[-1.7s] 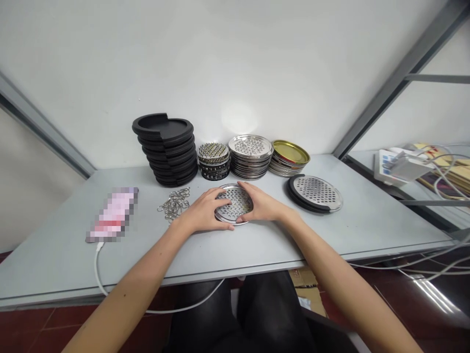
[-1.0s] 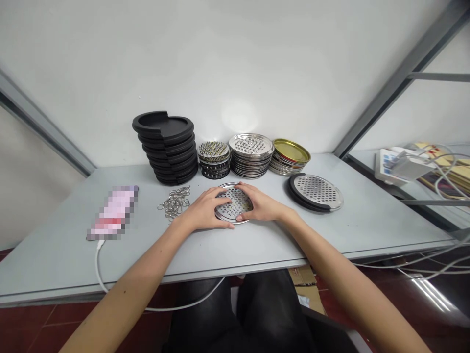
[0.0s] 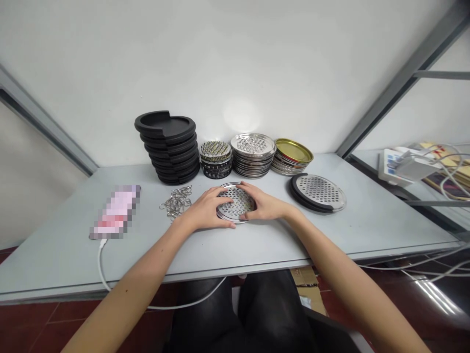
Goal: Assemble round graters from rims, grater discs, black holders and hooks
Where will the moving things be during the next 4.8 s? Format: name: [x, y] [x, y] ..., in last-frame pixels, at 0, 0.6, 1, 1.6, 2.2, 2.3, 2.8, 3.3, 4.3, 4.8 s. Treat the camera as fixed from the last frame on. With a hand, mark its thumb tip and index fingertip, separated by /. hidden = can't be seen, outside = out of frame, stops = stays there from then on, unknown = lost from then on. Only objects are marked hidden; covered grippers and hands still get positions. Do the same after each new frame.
left hand: [234, 229]/[234, 202] [234, 229]/[234, 202] [234, 230]/[234, 201] [234, 229]/[234, 202] [234, 229]/[233, 202] [233, 228]/[233, 201] [230, 225]/[229, 186] [227, 219]/[222, 178] [227, 224]/[226, 185] [227, 224]/[226, 185]
right hand: [241, 220]/[235, 185] [241, 220]/[233, 184] [240, 220]/[235, 185] [239, 217]/[236, 184] [238, 220]/[236, 181] [237, 220]/[235, 182] [251, 182]/[248, 175] [245, 190]/[240, 182] [246, 192]/[240, 188] [243, 194]/[238, 188]

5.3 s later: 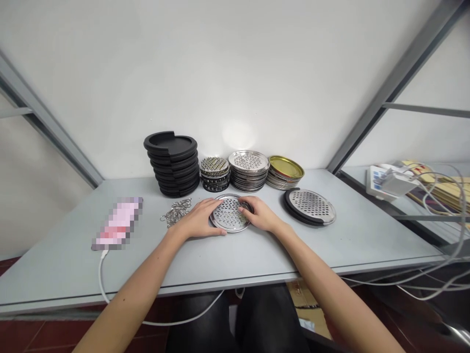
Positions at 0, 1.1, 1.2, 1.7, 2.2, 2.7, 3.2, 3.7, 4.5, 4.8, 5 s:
right hand: [240, 208]/[236, 201] [239, 211]/[236, 196] [239, 211]/[236, 197] [239, 213]/[235, 199] [256, 183]/[251, 177] [253, 172]/[248, 170] [257, 169]/[251, 168] [257, 170]/[251, 169] [253, 170]/[247, 171] [254, 169]/[249, 169] [257, 168]/[250, 168]

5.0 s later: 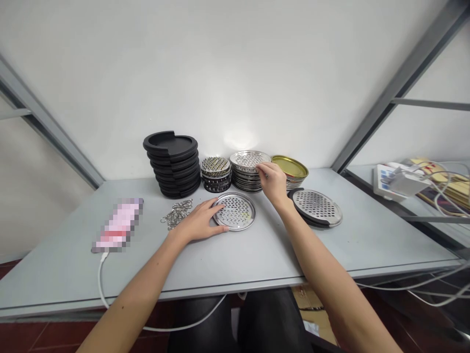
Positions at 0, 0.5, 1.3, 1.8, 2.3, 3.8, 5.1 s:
perforated silver grater lid: [250, 160] [250, 153] [232, 177] [230, 187] [229, 191] [233, 205] [235, 209]
left hand: [228, 229]/[225, 205] [227, 229]/[225, 205] [221, 204]/[197, 172] [226, 213]/[206, 175] [224, 216]/[206, 176] [226, 228]/[220, 191] [229, 232]/[226, 197]
right hand: [259, 168]/[252, 168] [262, 166]/[256, 164] [261, 176]/[256, 178] [255, 181]/[252, 172] [245, 194]/[245, 173] [249, 224]/[243, 187] [250, 229]/[241, 196]

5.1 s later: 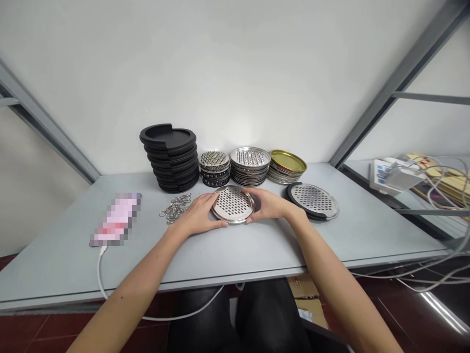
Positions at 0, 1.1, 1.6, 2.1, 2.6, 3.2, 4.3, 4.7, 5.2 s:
round metal tray with grater insert: hidden hidden hidden [233, 199] [231, 193] [238, 189] [231, 202] [232, 193] [229, 185]
perforated silver grater lid: [234, 203] [234, 204] [233, 204] [232, 193] [231, 184] hidden [231, 195] [232, 188] hidden
left hand: [228, 226]/[225, 192] [227, 225]/[222, 194] [226, 224]/[220, 193] [221, 203]/[219, 191] [220, 197]/[219, 194] [218, 194]/[216, 188] [227, 213]/[224, 189] [221, 199]/[223, 189] [208, 183]/[213, 182]
right hand: [248, 223]/[239, 190] [248, 223]/[240, 191] [245, 222]/[239, 192] [247, 198]/[240, 189] [243, 196]/[242, 184] [254, 183]/[248, 183] [247, 198]/[236, 189] [246, 193]/[245, 184] [249, 187]/[243, 189]

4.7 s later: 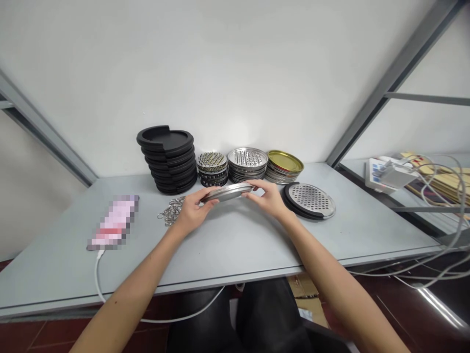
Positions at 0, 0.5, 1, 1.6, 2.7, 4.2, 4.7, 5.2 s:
perforated silver grater lid: [229, 188] hidden hidden hidden [232, 204] [238, 210] [246, 212] [258, 207]
left hand: [219, 200]/[221, 189] [205, 184]/[210, 183] [217, 194]/[217, 195] [215, 192]/[217, 185] [225, 226]/[225, 197] [230, 224]/[228, 199] [228, 225]/[230, 202] [225, 222]/[227, 203]
right hand: [243, 194]/[242, 184] [246, 187]/[241, 190] [253, 179]/[244, 180] [253, 182]/[246, 177] [232, 223]/[226, 219] [236, 204]/[234, 196] [234, 217]/[231, 198] [248, 218]/[243, 195]

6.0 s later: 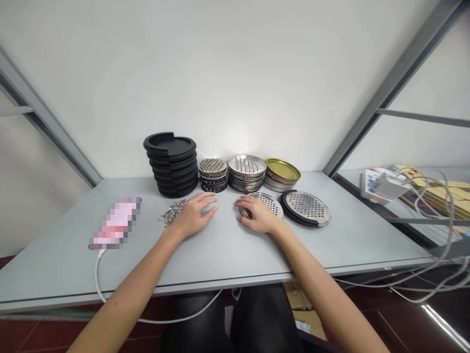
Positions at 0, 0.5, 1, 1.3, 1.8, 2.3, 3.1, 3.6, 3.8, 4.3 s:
round black plastic holder: [170, 146] [171, 147] [170, 146] [170, 146] [162, 148] [164, 148] [163, 150] [163, 149] [163, 149] [152, 147]
left hand: [215, 208]/[219, 202] [165, 164]/[164, 145] [160, 153]/[160, 148] [156, 155]/[160, 149] [152, 155]/[161, 150] [154, 155]/[159, 150] [154, 165]/[153, 151] [158, 162]/[153, 153] [159, 162]/[153, 153] [149, 156]/[144, 148]

